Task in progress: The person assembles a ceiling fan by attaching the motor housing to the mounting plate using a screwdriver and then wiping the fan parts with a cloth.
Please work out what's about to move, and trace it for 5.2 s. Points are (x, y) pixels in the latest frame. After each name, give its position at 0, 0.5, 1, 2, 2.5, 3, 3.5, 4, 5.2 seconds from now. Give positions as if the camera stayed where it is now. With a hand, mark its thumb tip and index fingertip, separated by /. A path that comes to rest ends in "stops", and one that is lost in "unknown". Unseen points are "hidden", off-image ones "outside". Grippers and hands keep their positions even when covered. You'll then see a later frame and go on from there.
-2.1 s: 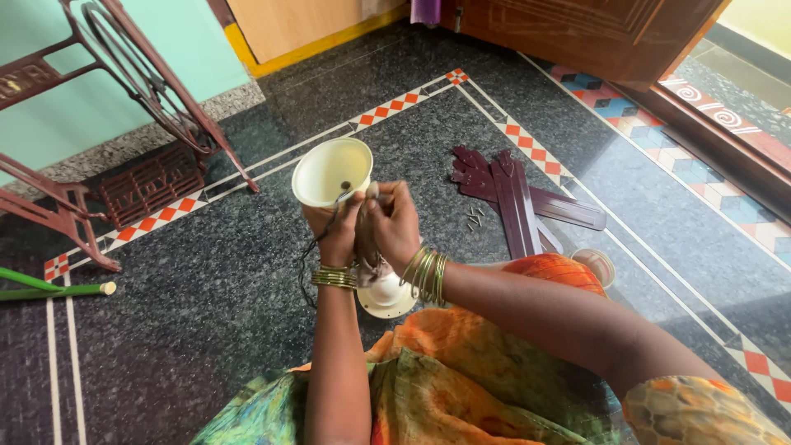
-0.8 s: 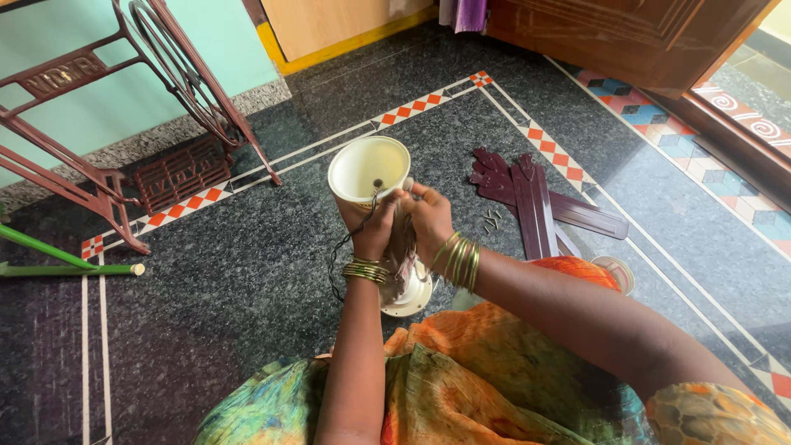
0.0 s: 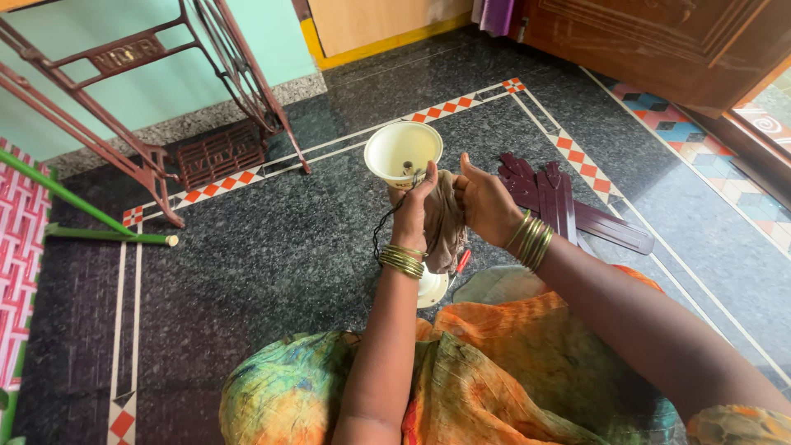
cream ceiling fan motor with downrod and canopy: (408, 180) (416, 228) (416, 228) (408, 228) (420, 204) (390, 216) (397, 213) (375, 209) (383, 222)
grey-brown wiping cloth: (444, 222) (444, 226) (474, 216) (596, 167) (442, 210) (399, 245) (405, 241) (428, 247) (394, 235)
left hand: (432, 168)/(429, 160) (546, 253)/(467, 209) (413, 220)/(364, 140) (417, 181)/(370, 153) (393, 166)/(378, 155) (350, 184)/(363, 178) (364, 194)/(368, 176) (333, 188)/(342, 180) (344, 182)/(347, 176)
right hand: (463, 163)/(437, 184) (448, 186)/(441, 181) (494, 169)/(493, 169) (611, 147)/(602, 138) (457, 183)/(459, 161) (429, 176)/(410, 162) (426, 178)/(411, 162) (398, 213)/(409, 177) (410, 176)/(385, 172)

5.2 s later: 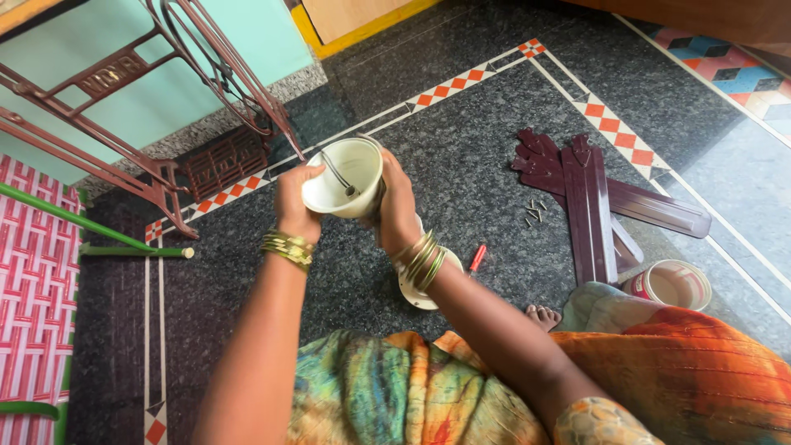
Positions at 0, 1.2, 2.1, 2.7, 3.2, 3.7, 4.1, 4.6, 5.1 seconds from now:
cream ceiling fan motor with downrod and canopy: (357, 206) (379, 220) (373, 206) (364, 227) (351, 219) (352, 190) (373, 208) (378, 212) (368, 215)
grey-brown wiping cloth: (374, 218) (381, 249) (402, 243) (410, 248) (397, 250) (370, 206) (387, 248) (413, 239) (388, 249)
left hand: (317, 166)/(324, 159) (341, 186)/(352, 149) (335, 181)/(333, 138) (322, 198)/(307, 160) (305, 195)/(287, 171) (371, 218)/(359, 186) (368, 168)/(379, 179) (375, 182)/(382, 173) (363, 187)/(369, 180)
right hand: (384, 153)/(360, 150) (420, 181)/(385, 169) (371, 229)/(385, 202) (370, 237)/(374, 214) (351, 234)/(357, 216) (365, 212)/(369, 195) (384, 241)/(390, 226) (381, 236)/(395, 215) (380, 254)/(388, 224)

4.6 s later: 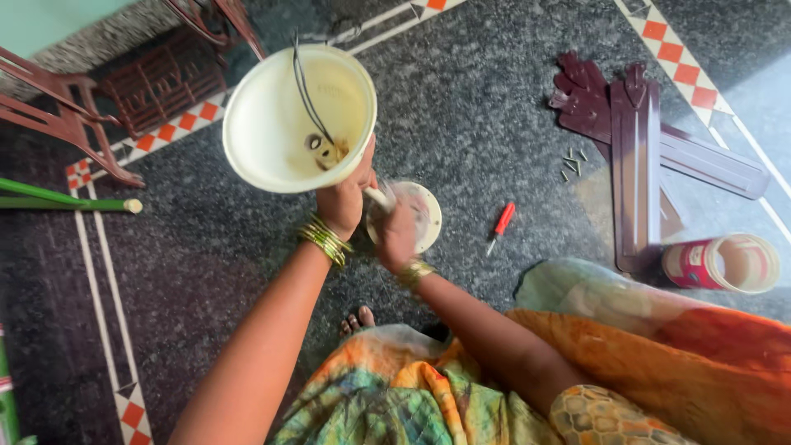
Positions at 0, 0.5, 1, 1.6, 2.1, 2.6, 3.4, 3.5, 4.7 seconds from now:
cream ceiling fan motor with downrod and canopy: (371, 193) (358, 195) (369, 205) (368, 200) (331, 162) (372, 192) (351, 192) stops
grey-brown wiping cloth: (413, 213) (380, 221) (420, 262) (418, 198) (414, 214) (403, 207) (426, 216) (426, 219) (433, 222)
left hand: (366, 150)/(375, 135) (349, 157)/(355, 145) (368, 137)/(376, 136) (364, 179)/(369, 189) (350, 150)/(358, 165) (387, 175)/(383, 171) (379, 185)/(380, 178) (375, 184)/(375, 179) (381, 185)/(380, 174)
right hand: (372, 209)/(390, 182) (371, 228)/(380, 189) (437, 261)/(438, 245) (384, 238)/(387, 206) (398, 239)/(401, 225) (397, 219)/(394, 205) (391, 241)/(395, 219) (391, 241)/(395, 218) (420, 238)/(428, 222)

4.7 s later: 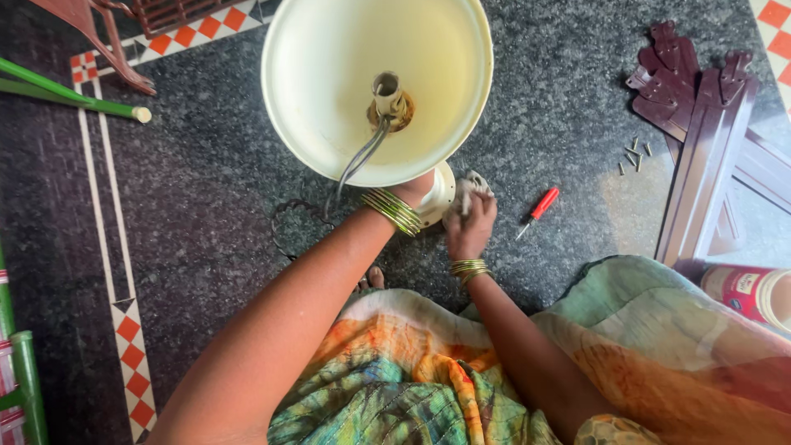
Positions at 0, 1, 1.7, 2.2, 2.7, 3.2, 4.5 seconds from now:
cream ceiling fan motor with downrod and canopy: (395, 148) (411, 150) (330, 168) (321, 215) (337, 215) (311, 239) (339, 190)
grey-brown wiping cloth: (471, 192) (491, 171) (476, 178) (457, 211) (474, 213) (467, 202) (471, 223)
left hand: (430, 142)/(430, 129) (437, 151)/(434, 158) (408, 149)/(414, 177) (402, 172)/(398, 172) (425, 185)/(422, 168) (404, 191)/(382, 191) (427, 194)/(399, 158)
right hand: (453, 206)/(465, 191) (434, 166)/(428, 154) (440, 188)/(443, 172) (419, 216)/(430, 201) (438, 198)/(434, 177) (429, 224)/(432, 201) (439, 229)/(440, 213)

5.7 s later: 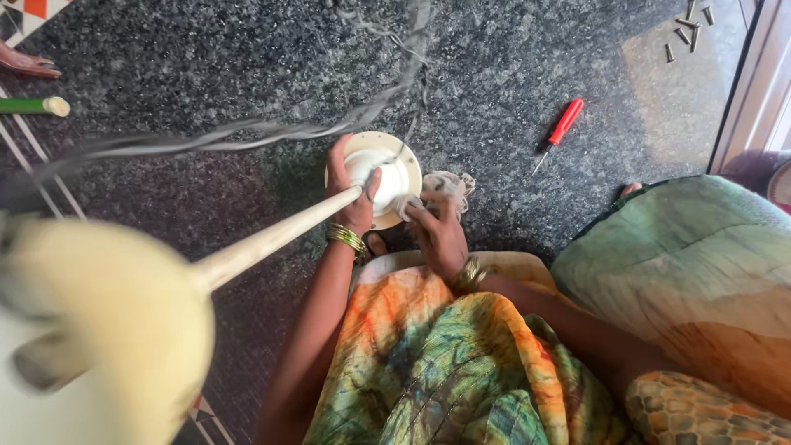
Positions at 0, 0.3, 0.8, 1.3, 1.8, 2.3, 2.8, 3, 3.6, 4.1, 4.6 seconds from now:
cream ceiling fan motor with downrod and canopy: (272, 237) (256, 246) (259, 226) (274, 233) (280, 228) (267, 218) (234, 191) (224, 170) (245, 184) (243, 168) (241, 169)
grey-brown wiping cloth: (445, 193) (451, 188) (449, 197) (430, 194) (464, 182) (459, 190) (468, 163) (468, 176) (457, 141) (461, 165) (459, 142)
left hand: (379, 171)/(350, 136) (373, 164)/(364, 150) (373, 164)/(350, 133) (388, 169)/(342, 121) (387, 174)/(342, 126) (381, 173)/(359, 132) (382, 162)/(353, 131) (379, 154)/(352, 131) (383, 162)/(348, 121) (377, 142)/(344, 127) (375, 138)/(341, 135)
right hand: (416, 219)/(412, 202) (388, 172)/(386, 153) (398, 211)/(396, 195) (374, 162)/(361, 156) (409, 196)/(401, 160) (411, 206)/(404, 182) (388, 145)/(369, 122) (409, 174)/(397, 149) (371, 133)/(357, 124) (408, 181)/(396, 160) (375, 129)/(360, 114)

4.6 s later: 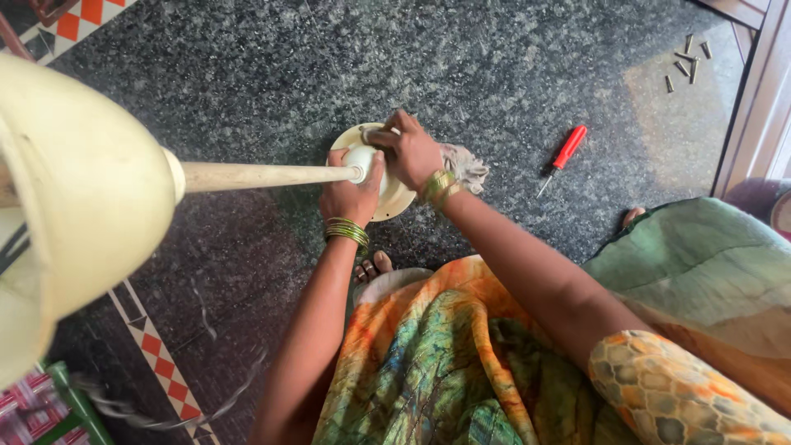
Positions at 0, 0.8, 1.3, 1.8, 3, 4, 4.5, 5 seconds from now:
cream ceiling fan motor with downrod and canopy: (253, 176) (277, 185) (294, 170) (285, 170) (332, 185) (173, 289) (230, 256) (251, 229)
grey-brown wiping cloth: (461, 167) (453, 192) (453, 198) (465, 202) (450, 168) (467, 194) (464, 193) (454, 193)
left hand: (382, 157)/(350, 151) (380, 157)/(346, 153) (383, 164)/(348, 154) (371, 169)/(347, 150) (344, 178)/(328, 152) (77, 317)/outside (119, 222)/(180, 254) (164, 186)/(210, 205)
right hand: (383, 149)/(370, 134) (396, 175)/(399, 158) (402, 195)/(401, 177) (411, 175)/(400, 151) (396, 190)/(383, 163) (396, 183)/(384, 159) (408, 194)/(388, 164) (365, 178)/(359, 149)

